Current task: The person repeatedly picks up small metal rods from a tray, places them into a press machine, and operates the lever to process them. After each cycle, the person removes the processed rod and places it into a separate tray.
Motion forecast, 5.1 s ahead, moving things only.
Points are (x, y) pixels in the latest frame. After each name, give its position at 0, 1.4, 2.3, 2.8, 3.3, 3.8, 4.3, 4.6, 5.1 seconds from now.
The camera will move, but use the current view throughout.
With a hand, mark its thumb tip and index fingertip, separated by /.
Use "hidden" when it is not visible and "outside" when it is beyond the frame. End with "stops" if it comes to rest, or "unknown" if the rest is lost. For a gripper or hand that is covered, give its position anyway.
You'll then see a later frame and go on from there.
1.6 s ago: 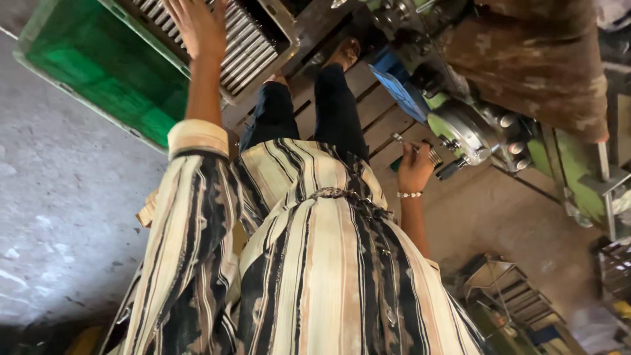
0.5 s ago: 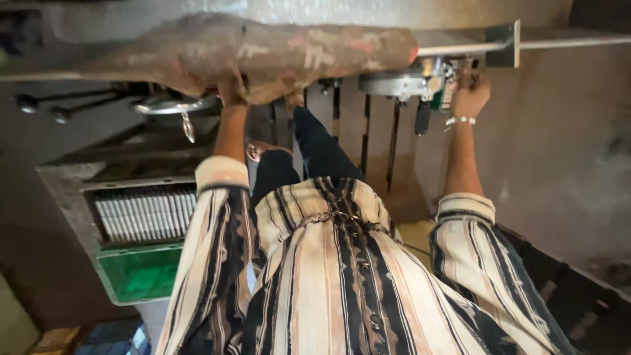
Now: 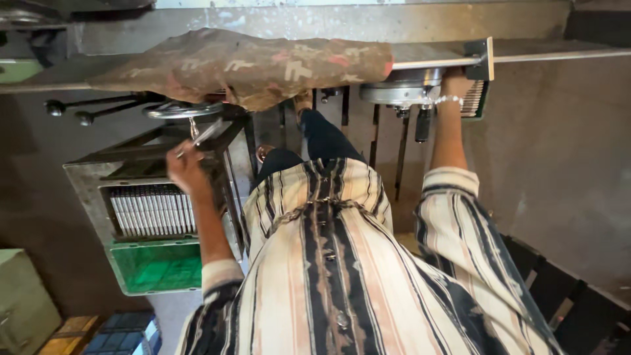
steel rod with clamp collar: (202, 138) (206, 142) (283, 157) (303, 151) (321, 142) (280, 145) (300, 93) (329, 98) (286, 29)
hex key: hidden hidden (334, 130) (349, 109) (354, 101) (361, 91) (377, 105) (414, 155) outside
left hand: (189, 144)/(190, 147) (206, 139)/(211, 134) (299, 100)/(324, 118) (324, 149)/(310, 105) (335, 135)/(323, 90) (313, 69)/(323, 68) (369, 102)/(335, 87) (389, 115)/(352, 101) outside
right hand: (460, 55)/(460, 49) (447, 78)/(449, 73) (335, 136)/(349, 132) (350, 112)/(344, 113) (353, 91)/(353, 116) (346, 99)/(366, 77) (355, 104)/(407, 81) (392, 128)/(462, 121) outside

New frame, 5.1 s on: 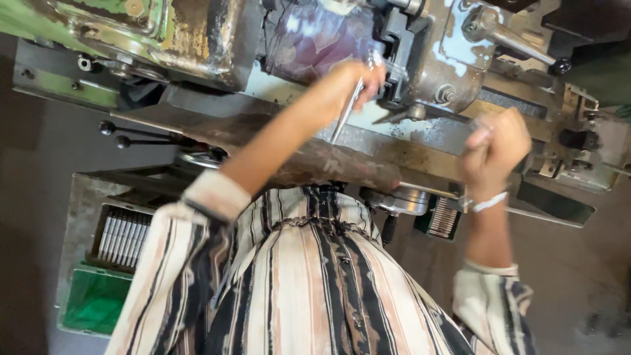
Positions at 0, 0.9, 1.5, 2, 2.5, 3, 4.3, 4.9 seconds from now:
steel rod with clamp collar: (348, 108) (336, 9) outside outside hidden hidden hidden hidden
steel rod with clamp collar: hidden hidden (344, 12) (326, 49) (300, 105) (293, 180) (294, 204) (294, 193)
flat metal snap gauge: (473, 177) (473, 177) (473, 177) (473, 177) (443, 197) (300, 234) (293, 250) (298, 248)
hex key: (479, 125) (544, 46) (546, 42) (568, 54) hidden hidden hidden hidden
steel lever with black knob: (523, 45) (505, 43) (507, 37) (502, 43) (488, 80) stops
left hand: (379, 71)/(373, 78) outside outside unknown
right hand: (478, 119)/(482, 127) (539, 65)/(544, 55) (540, 64)/(543, 55) (542, 82)/(563, 72) (460, 186)/(461, 197) (335, 206)/(327, 205) (312, 213)/(318, 212) (309, 206)/(313, 203)

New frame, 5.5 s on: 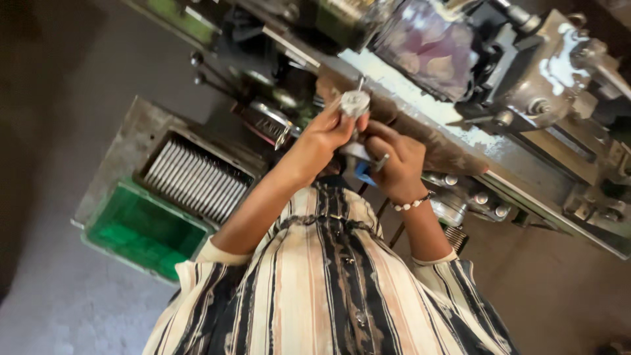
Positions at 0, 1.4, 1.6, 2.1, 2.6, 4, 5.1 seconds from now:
steel rod with clamp collar: (354, 120) (362, 126) (375, 131) (246, 121) (221, 162) (237, 163) (238, 174)
flat metal snap gauge: (362, 156) (357, 173) (365, 183) (503, 167) (529, 191) (538, 178) (538, 178)
left hand: (356, 114)/(364, 120) (353, 89)/(397, 114) (351, 105)/(401, 127) (238, 81)/(247, 103) (198, 124)/(211, 140) (243, 168)/(237, 164) (245, 180)/(239, 175)
right hand: (371, 146)/(372, 141) (360, 162)/(366, 158) (365, 169)/(370, 166) (513, 165)/(507, 162) (516, 194)/(520, 196) (342, 192)/(347, 192) (462, 188)/(477, 175)

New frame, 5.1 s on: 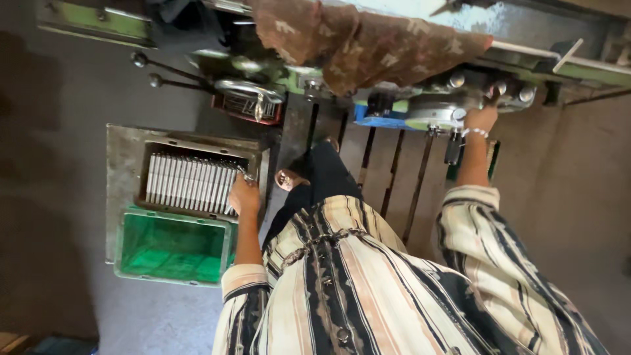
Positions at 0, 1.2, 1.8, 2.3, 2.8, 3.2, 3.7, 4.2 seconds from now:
steel rod with clamp collar: (243, 179) (238, 178) (237, 178) (236, 178) (236, 181) (236, 183) (237, 182) (244, 167)
silver feed handwheel: (441, 113) (441, 113) (441, 113) (441, 113) (441, 113) (441, 113) (441, 113) (444, 98)
right hand: (477, 104)/(489, 83) (465, 104)/(483, 83) (463, 107)/(483, 84) (464, 109)/(484, 83) (461, 109)/(482, 84) (463, 112)/(481, 87) (469, 106)/(476, 91) (430, 133)/(432, 119)

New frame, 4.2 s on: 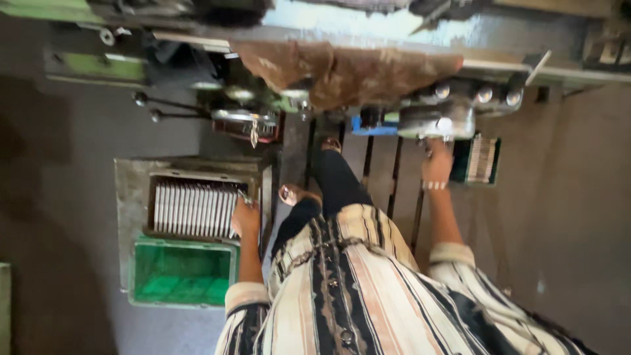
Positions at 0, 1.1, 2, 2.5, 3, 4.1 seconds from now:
steel rod with clamp collar: (245, 200) (339, 111) (366, 94) outside outside outside
hex key: hidden (403, 56) (432, 61) outside hidden hidden
left hand: (255, 202)/(246, 204) (340, 64)/(342, 88) (406, 47)/(390, 79) outside outside outside
right hand: (427, 154)/(427, 139) (413, 54)/(412, 44) (430, 60)/(441, 60) outside outside outside

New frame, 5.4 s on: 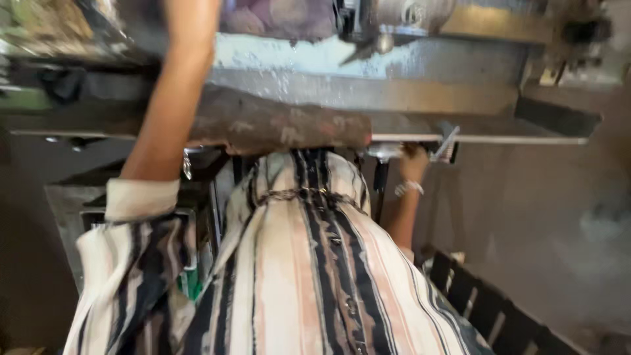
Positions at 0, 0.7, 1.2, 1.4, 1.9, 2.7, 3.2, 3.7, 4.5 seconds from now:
steel rod with clamp collar: hidden (177, 169) (158, 204) (154, 214) (165, 196) (206, 181) (223, 182) (231, 178) (259, 179)
flat metal snap gauge: (446, 142) (450, 128) (462, 124) (476, 115) (424, 145) (291, 167) (207, 239) (215, 238) (232, 227)
left hand: outside (147, 153)/(167, 146) (127, 195)/(144, 186) (115, 209)/(131, 199) (128, 187)/(143, 181) (175, 157)/(191, 155) (181, 161)/(240, 138) (211, 150)/(257, 144) (263, 150)/(289, 155)
right hand: (404, 148)/(406, 140) (462, 108)/(471, 123) (486, 112)/(492, 118) (491, 92)/(494, 109) (434, 141)/(437, 136) (306, 163)/(306, 159) (263, 186)/(253, 186) (271, 186)/(265, 187) (282, 173)/(281, 175)

